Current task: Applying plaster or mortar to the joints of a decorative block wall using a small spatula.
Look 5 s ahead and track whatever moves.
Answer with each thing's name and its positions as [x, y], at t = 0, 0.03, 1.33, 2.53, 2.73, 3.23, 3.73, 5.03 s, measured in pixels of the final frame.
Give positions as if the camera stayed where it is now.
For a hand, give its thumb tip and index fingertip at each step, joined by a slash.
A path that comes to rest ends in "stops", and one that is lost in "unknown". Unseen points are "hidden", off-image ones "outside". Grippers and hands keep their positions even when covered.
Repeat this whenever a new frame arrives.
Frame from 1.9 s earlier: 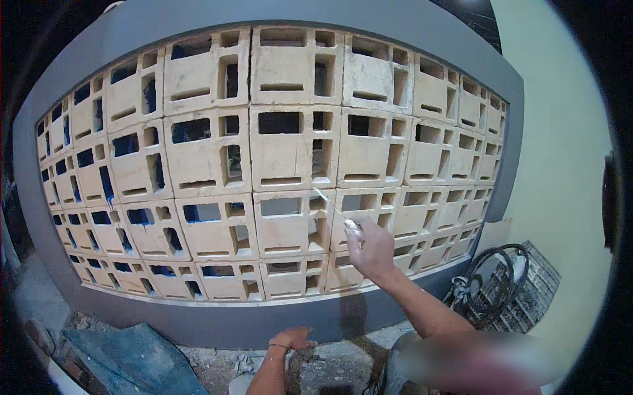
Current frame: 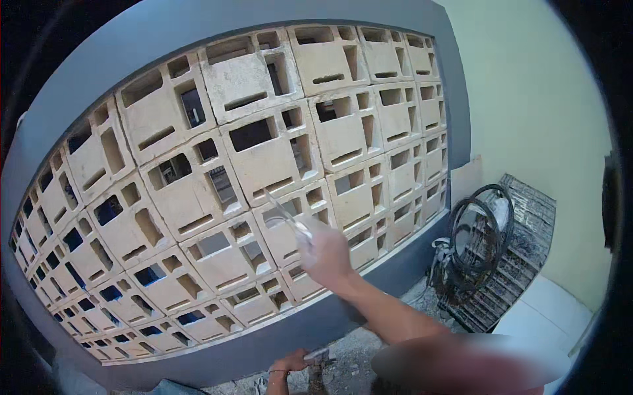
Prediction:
small white-stained paintbrush: [293, 221] [306, 222] [313, 123] [212, 73] [183, 128] [115, 179] [217, 334] [295, 353]
left hand: [314, 362]/[306, 355] [313, 362]/[305, 355] [310, 358]/[301, 351] [313, 351]/[304, 340] [311, 351]/[302, 339] [310, 345]/[301, 337] [315, 351]/[307, 347] [299, 350]/[310, 342]
right hand: [296, 230]/[299, 227] [307, 234]/[309, 227] [319, 150]/[318, 127] [223, 105]/[220, 82] [203, 148]/[193, 124] [141, 181]/[123, 173] [240, 325]/[219, 324] [327, 361]/[315, 353]

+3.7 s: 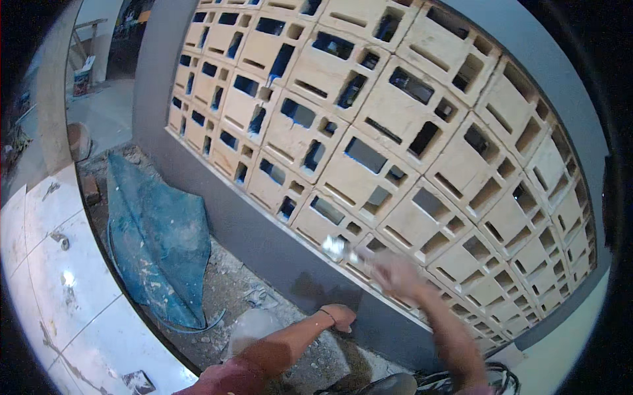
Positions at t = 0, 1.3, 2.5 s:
small white-stained paintbrush: [349, 254] [342, 319] [315, 242]
left hand: [346, 332]/[343, 323] [343, 320]/[352, 324] [354, 370]/[352, 362]
right hand: [375, 271]/[363, 252] [353, 350]/[353, 335] [334, 246]/[328, 242]

